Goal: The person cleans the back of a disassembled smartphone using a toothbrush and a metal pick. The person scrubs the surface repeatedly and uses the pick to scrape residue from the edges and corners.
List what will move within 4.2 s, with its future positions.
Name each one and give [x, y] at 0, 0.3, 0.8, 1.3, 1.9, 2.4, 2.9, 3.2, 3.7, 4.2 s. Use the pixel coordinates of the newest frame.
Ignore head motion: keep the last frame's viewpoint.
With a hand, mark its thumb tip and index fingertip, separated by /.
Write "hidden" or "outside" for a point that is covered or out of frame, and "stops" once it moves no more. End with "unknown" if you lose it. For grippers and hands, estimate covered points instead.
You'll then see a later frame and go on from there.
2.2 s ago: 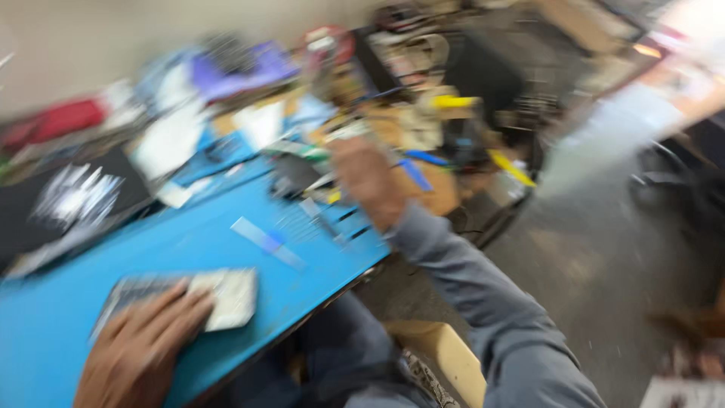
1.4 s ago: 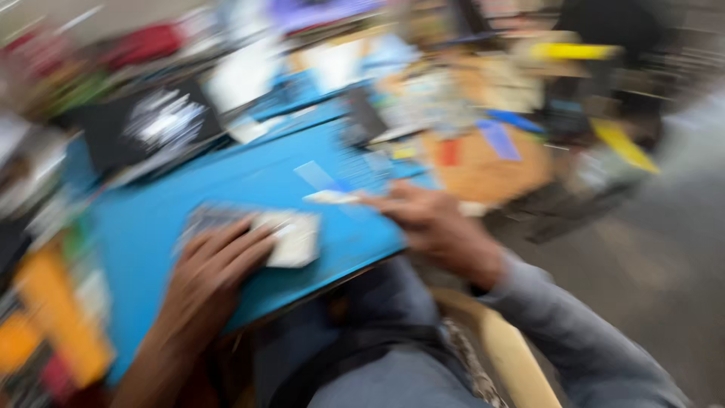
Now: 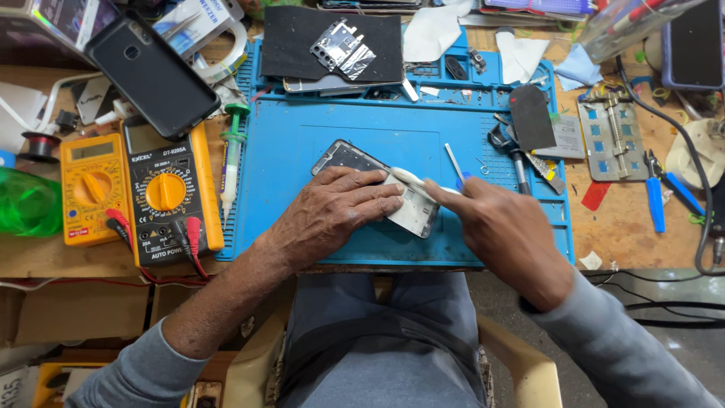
green and white toothbrush: [439, 194] [445, 199] [459, 205] [446, 196] [406, 181] [397, 178] [465, 213] [425, 192] [415, 183] [414, 184]
right hand: [466, 206]/[426, 180] [477, 211]/[436, 190] [479, 223]/[447, 199] [467, 214]/[432, 191] [427, 194]/[392, 169] [421, 185]/[387, 162] [486, 230]/[453, 202] [451, 206]/[413, 180] [443, 196]/[407, 173] [444, 196]/[403, 173]

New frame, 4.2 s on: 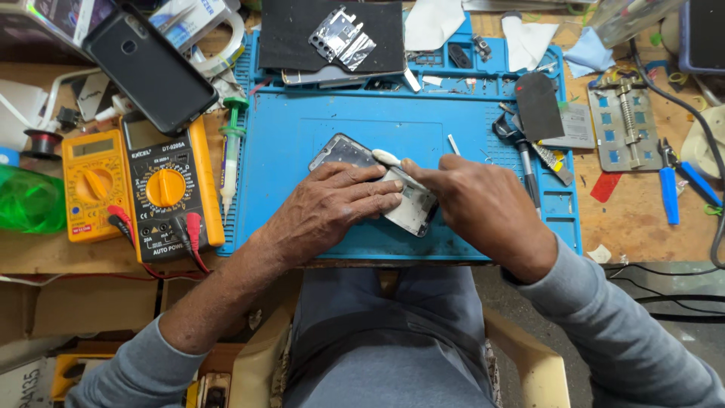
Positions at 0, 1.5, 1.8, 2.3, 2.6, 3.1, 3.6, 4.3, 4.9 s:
green and white toothbrush: [417, 175] [435, 184] [398, 169] [372, 157] [356, 153] [368, 138] [358, 152] [370, 146] [414, 175]
left hand: [375, 215]/[400, 195] [368, 208]/[397, 191] [364, 209]/[392, 199] [364, 212]/[387, 199] [362, 212]/[387, 197] [363, 214]/[386, 200] [360, 213]/[385, 201] [362, 213]/[385, 198] [360, 207]/[389, 197]
right hand: [447, 187]/[406, 163] [455, 197]/[420, 171] [421, 187]/[391, 155] [390, 172]/[365, 140] [386, 168]/[352, 135] [385, 162]/[358, 130] [387, 164]/[359, 137] [400, 159]/[365, 135] [449, 194]/[412, 168]

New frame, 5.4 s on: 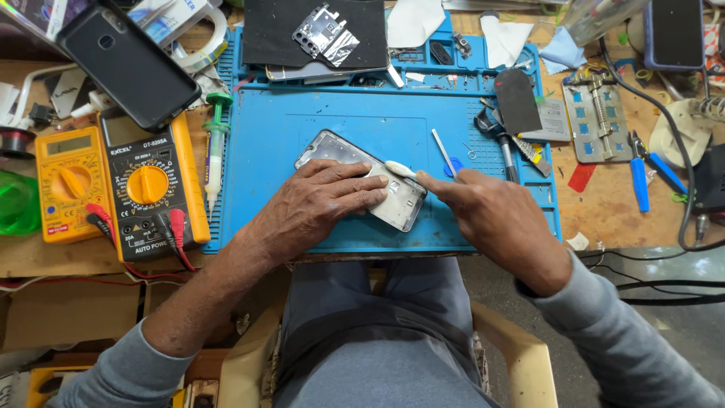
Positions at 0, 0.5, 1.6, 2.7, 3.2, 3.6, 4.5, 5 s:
green and white toothbrush: [433, 185] [440, 188] [421, 180] [475, 139] stops
thin metal pick: [444, 154] [444, 154] [444, 154] [458, 156] [483, 161] [476, 167] [458, 176] [453, 174]
left hand: [359, 208]/[383, 189] [357, 207]/[383, 190] [356, 207]/[382, 191] [352, 207]/[381, 191] [352, 209]/[381, 191] [363, 226]/[377, 196] [378, 220]/[388, 184] [375, 216]/[386, 185]
right hand: [450, 199]/[421, 175] [465, 205]/[428, 177] [451, 197]/[413, 174] [455, 173]/[451, 146] [446, 175]/[453, 169] [436, 182]/[445, 174] [421, 179]/[424, 172] [412, 176]/[416, 170]

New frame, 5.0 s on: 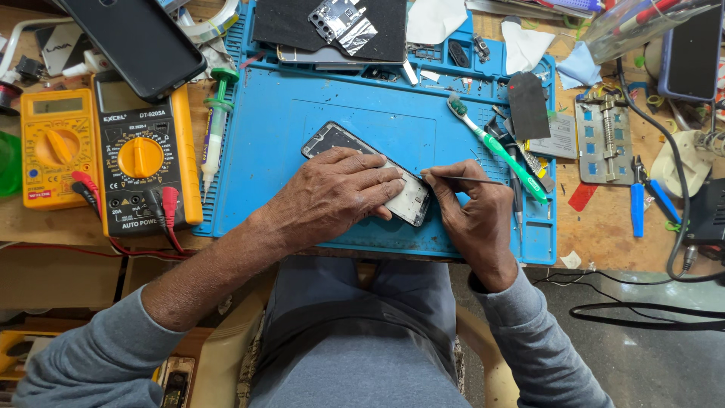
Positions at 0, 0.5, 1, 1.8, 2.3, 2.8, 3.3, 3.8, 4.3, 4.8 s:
thin metal pick: [467, 179] [456, 170] [449, 164] [451, 161] [420, 137] [411, 140] [419, 134] [412, 131] stops
right hand: [426, 176]/[431, 170] [421, 172]/[427, 168] [418, 170]/[425, 167] [407, 155]/[413, 152] [394, 151]/[401, 149] [383, 143]/[390, 137] [381, 139]/[388, 133] [386, 140]/[391, 135] [385, 139]/[389, 133] [377, 131]/[380, 121]

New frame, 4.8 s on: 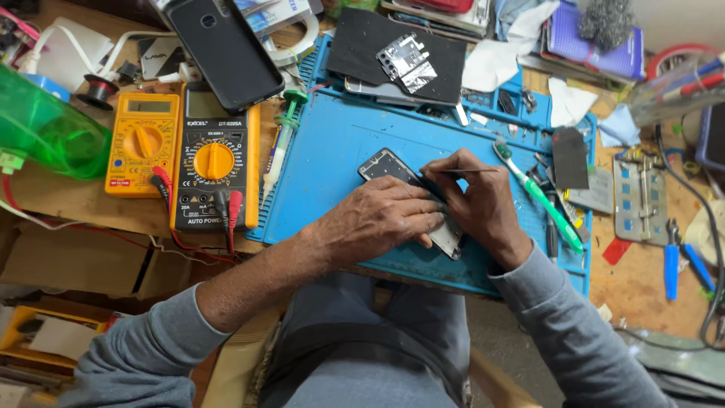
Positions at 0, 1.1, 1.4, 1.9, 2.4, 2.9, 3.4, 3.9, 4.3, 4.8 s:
thin metal pick: [460, 171] [426, 144] [425, 142] [427, 139] [427, 136] [425, 135] [424, 136] [426, 133] stops
right hand: [428, 167]/[433, 159] [408, 156]/[413, 148] [403, 150]/[408, 144] [400, 148]/[404, 142] [395, 148]/[397, 143] [395, 146]/[402, 142] [395, 146]/[400, 142] [393, 146]/[398, 142] [393, 145]/[400, 141] [402, 142]/[410, 137]

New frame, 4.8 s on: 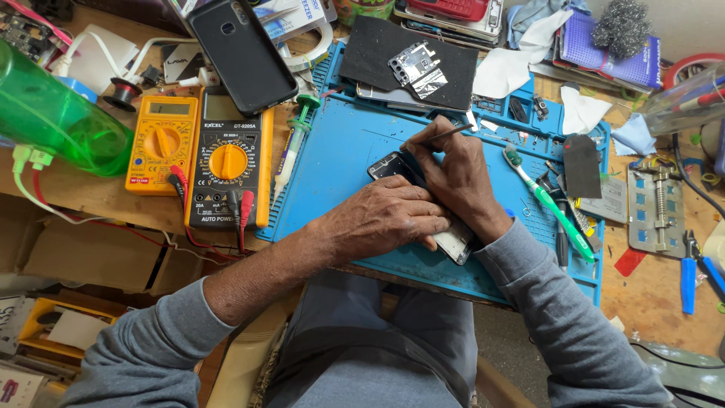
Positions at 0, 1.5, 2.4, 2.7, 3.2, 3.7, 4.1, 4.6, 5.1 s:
thin metal pick: [439, 136] [435, 149] [445, 154] [446, 158] [455, 156] [454, 178] [460, 180] [462, 176] [475, 199]
right hand: [413, 146]/[421, 140] [413, 152]/[418, 147] [424, 163]/[430, 159] [423, 163]/[428, 159] [423, 159]/[427, 154] [423, 167]/[427, 164] [435, 178]/[441, 173] [441, 188]/[444, 182] [456, 200]/[460, 194]

